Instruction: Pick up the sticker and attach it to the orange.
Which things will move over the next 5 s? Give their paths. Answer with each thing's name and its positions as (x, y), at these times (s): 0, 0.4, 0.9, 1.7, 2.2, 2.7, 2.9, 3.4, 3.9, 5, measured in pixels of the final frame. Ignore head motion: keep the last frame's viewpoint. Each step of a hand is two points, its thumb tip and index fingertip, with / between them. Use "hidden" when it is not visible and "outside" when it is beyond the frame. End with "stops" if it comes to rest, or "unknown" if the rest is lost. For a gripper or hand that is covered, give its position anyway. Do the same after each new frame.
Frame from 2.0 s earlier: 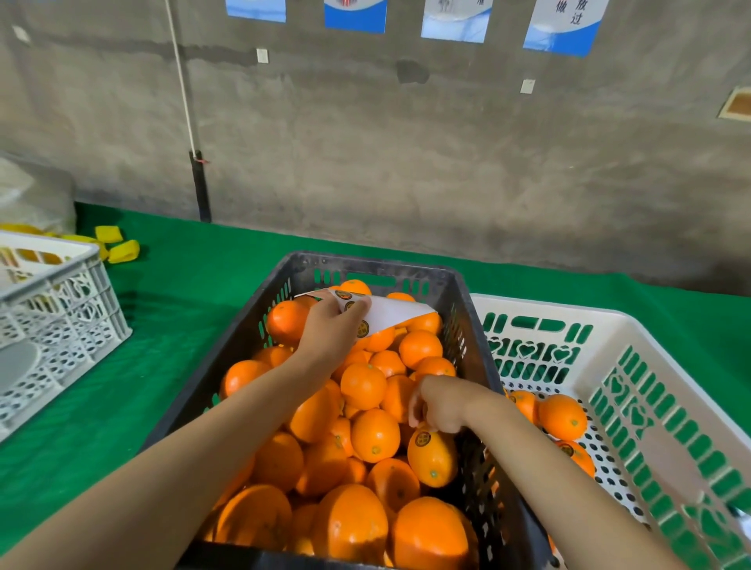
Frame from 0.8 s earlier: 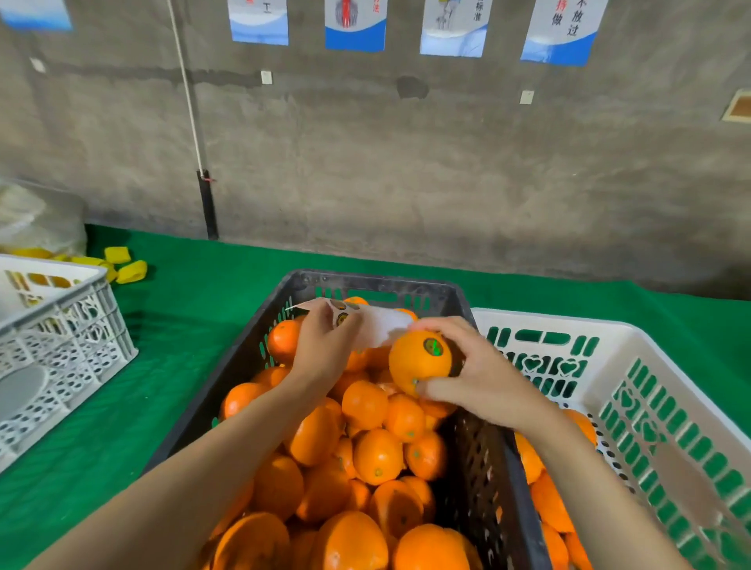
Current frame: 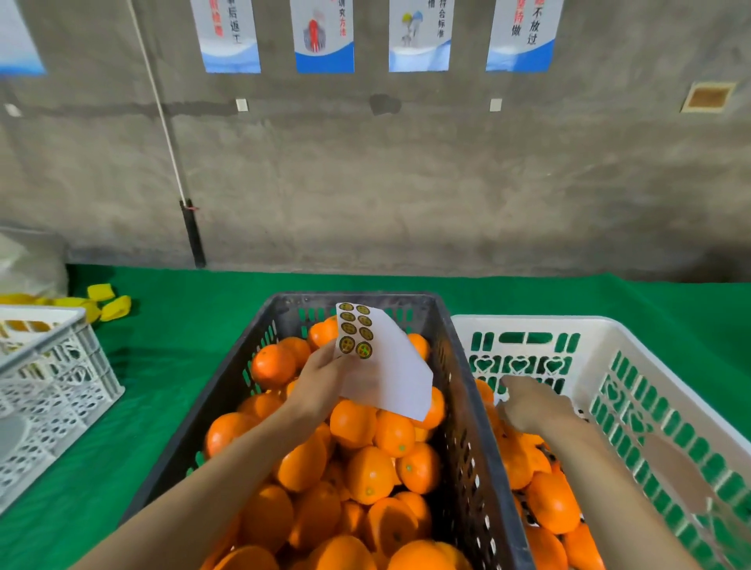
white sticker sheet: (383, 360) (383, 360) (375, 350) (362, 355) (364, 348) (366, 334) (365, 343) (345, 343) (364, 352) (365, 354)
round gold sticker: hidden hidden hidden (378, 361) (385, 355) (384, 352) (381, 354) (356, 513) outside (339, 569)
round gold sticker: hidden hidden hidden hidden hidden hidden hidden (369, 380) (383, 393) (386, 398)
left hand: (356, 345)/(365, 337) (359, 349)/(369, 340) (368, 358)/(386, 346) (371, 349)/(378, 351) (371, 348)/(378, 343) (381, 347)/(385, 346) (375, 343)/(380, 345) (339, 332)/(334, 332) (360, 338)/(351, 335) (362, 341)/(358, 337)
right hand: (507, 404)/(503, 385) (428, 352)/(415, 345) (384, 358)/(388, 345) (390, 363)/(386, 362) (392, 357)/(390, 344) (393, 354)/(393, 346) (392, 355)/(391, 352) (353, 492)/(350, 498) (322, 559)/(325, 561) (335, 568)/(301, 544)

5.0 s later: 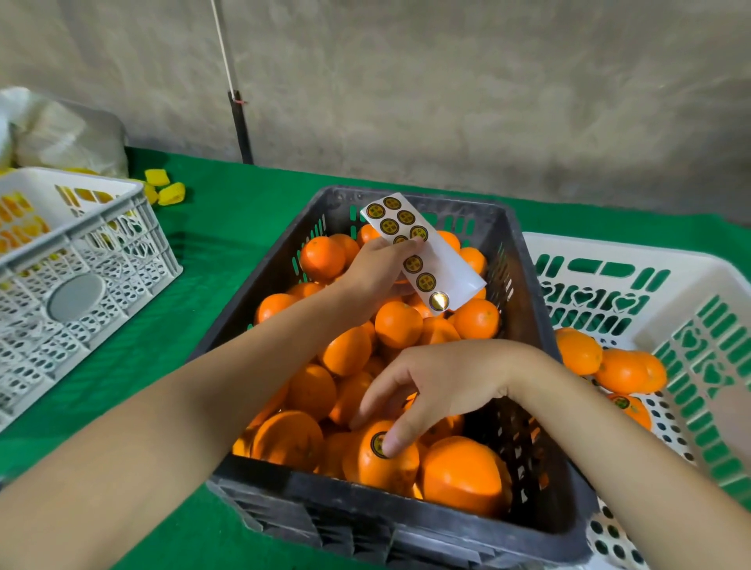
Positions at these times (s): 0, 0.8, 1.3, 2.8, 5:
white sticker sheet: (422, 253) (389, 225) (391, 240) (403, 226) (397, 255)
oval orange: (385, 457) (440, 284) (574, 336) hidden hidden
round gold sticker: (381, 444) (442, 277) hidden hidden hidden
round gold sticker: (439, 302) (426, 291) (419, 284) (467, 261) (467, 456)
left hand: (421, 239)/(417, 234) (391, 216)/(390, 218) (389, 228)/(384, 227) (449, 253)/(452, 259) (422, 250)/(432, 255)
right hand: (378, 441)/(345, 416) (426, 308)/(420, 249) (576, 335)/(565, 319) (458, 267)/(461, 243) (446, 427)/(425, 425)

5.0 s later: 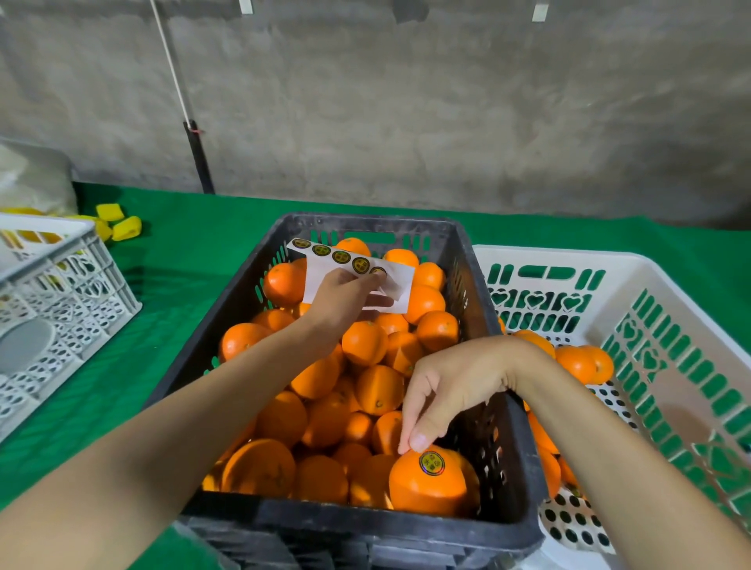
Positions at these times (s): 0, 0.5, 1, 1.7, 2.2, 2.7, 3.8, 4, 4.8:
white sticker sheet: (356, 276) (353, 276) (346, 268) (408, 293) (419, 267) (412, 319) (387, 255) (369, 238) (379, 262)
large orange: (427, 482) (427, 482) (405, 432) hidden hidden hidden hidden hidden hidden
round gold sticker: (432, 463) (432, 463) (410, 411) hidden hidden hidden hidden hidden hidden
round gold sticker: hidden hidden hidden hidden hidden (414, 278) (381, 326) (359, 354) (307, 357)
left hand: (379, 270)/(389, 273) (379, 267)/(384, 269) (361, 259)/(365, 263) (381, 284)/(392, 264) (397, 270)/(402, 276) (402, 285)/(426, 278) (326, 232)/(339, 233) (314, 227)/(333, 237) (331, 236)/(349, 251)
right hand: (411, 437)/(393, 438) (415, 445)/(386, 444) (409, 434)/(376, 410) (508, 327)/(527, 327) (461, 249)/(457, 244) (408, 282)/(409, 259) (384, 318)/(383, 320) (361, 346)/(365, 350) (317, 349)/(318, 351)

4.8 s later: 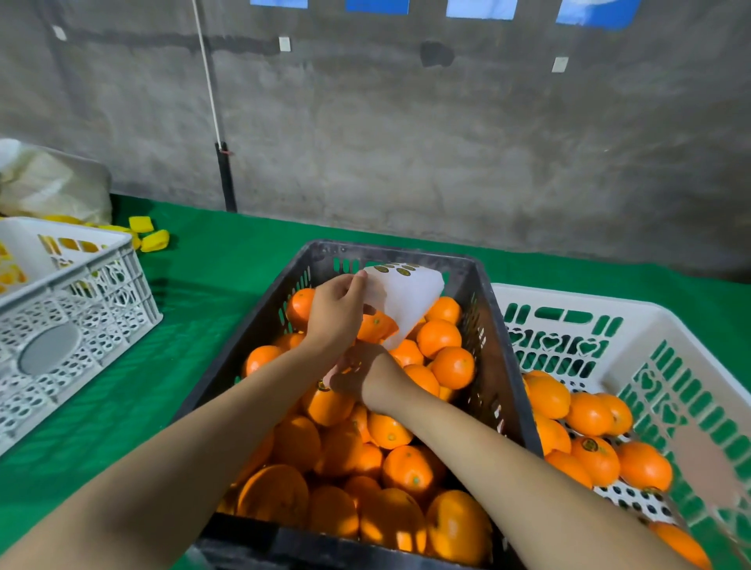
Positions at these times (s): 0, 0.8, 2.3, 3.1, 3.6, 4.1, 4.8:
white sticker sheet: (401, 296) (398, 292) (364, 260) (414, 311) (416, 345) (412, 348) (400, 293)
orange: (329, 402) (329, 402) (523, 300) (532, 357) stops
round gold sticker: (325, 384) (325, 385) (540, 290) hidden hidden hidden hidden
round gold sticker: hidden hidden hidden hidden hidden (422, 310) (457, 305)
left hand: (358, 268)/(373, 284) (354, 269)/(367, 277) (324, 265)/(333, 269) (380, 292)/(394, 297) (415, 306)/(427, 311) (413, 313)/(420, 313) (378, 281)/(379, 280)
right hand: (335, 376)/(335, 379) (319, 371)/(319, 365) (505, 302)/(534, 276) (451, 291)/(454, 272) (429, 317)/(423, 314) (423, 316)/(415, 308) (462, 303)/(457, 310)

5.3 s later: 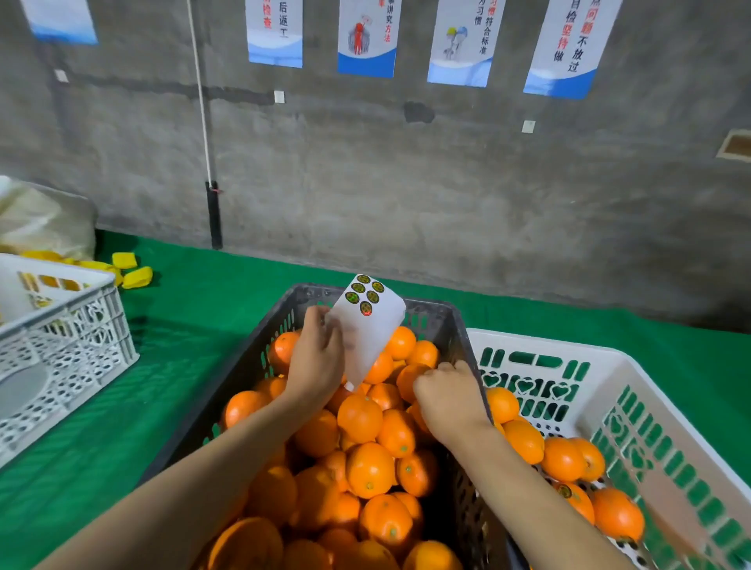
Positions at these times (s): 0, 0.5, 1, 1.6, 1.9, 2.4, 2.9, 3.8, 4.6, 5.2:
white sticker sheet: (366, 324) (367, 338) (366, 355) (376, 358) (373, 355) (364, 356) (369, 353) (366, 333) (399, 393) (399, 423)
orange: (424, 418) hidden hidden hidden (419, 403) (475, 331) (507, 424) (503, 428) hidden hidden
left hand: (334, 316)/(336, 313) (334, 325)/(336, 325) (332, 337)/(334, 335) (343, 339)/(343, 331) (339, 338)/(341, 332) (336, 341)/(337, 338) (345, 338)/(342, 334) (354, 345)/(356, 329) (388, 373)/(407, 364) (393, 367)/(402, 376)
right hand: (433, 389)/(427, 400) (418, 421)/(420, 411) (436, 457)/(414, 398) (428, 425)/(426, 374) (432, 428)/(424, 374) (459, 335)/(495, 302) (486, 416)/(508, 432) (491, 424)/(515, 403) (402, 363)/(413, 322) (402, 370)/(400, 373)

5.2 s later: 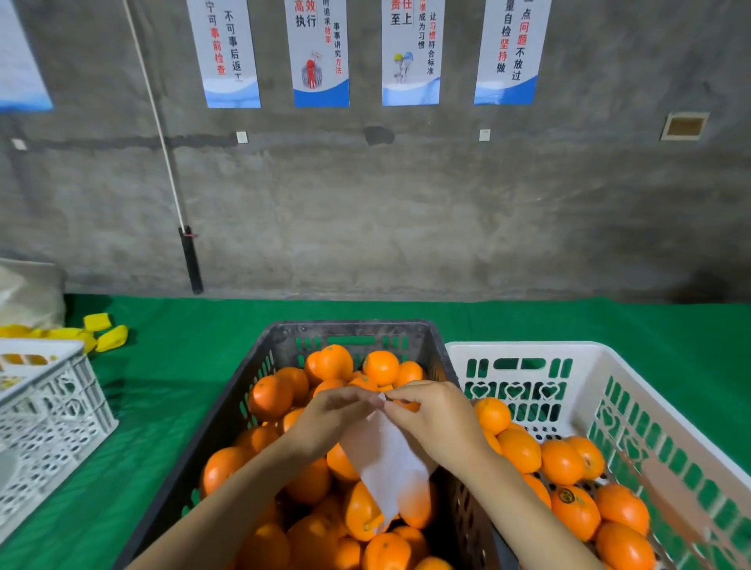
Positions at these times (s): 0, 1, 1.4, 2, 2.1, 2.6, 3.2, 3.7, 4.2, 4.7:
white sticker sheet: (386, 456) (320, 376) (296, 364) (302, 376) (306, 374) (315, 381) (317, 383) (311, 369) (355, 389) (368, 391)
orange: (343, 461) (343, 461) (343, 461) (343, 461) (343, 461) (343, 461) (345, 454) (409, 369) (486, 409) hidden
round gold sticker: (383, 397) (398, 388) (376, 412) (343, 448) (344, 448) (341, 440) (346, 445) (399, 359) hidden hidden
left hand: (373, 398)/(384, 406) (279, 352)/(285, 354) (254, 353)/(263, 355) (271, 352)/(281, 353) (276, 353)/(285, 354) (284, 357)/(292, 356) (286, 357)/(293, 356) (280, 358)/(286, 358) (326, 371)/(332, 360) (342, 376)/(354, 360)
right hand: (381, 401)/(382, 403) (406, 383)/(398, 399) (361, 419)/(378, 427) (350, 458)/(359, 454) (355, 462)/(358, 449) (385, 480)/(334, 435) (343, 472)/(359, 437) (395, 390)/(415, 346) (471, 420)/(491, 390) (408, 358)/(404, 356)

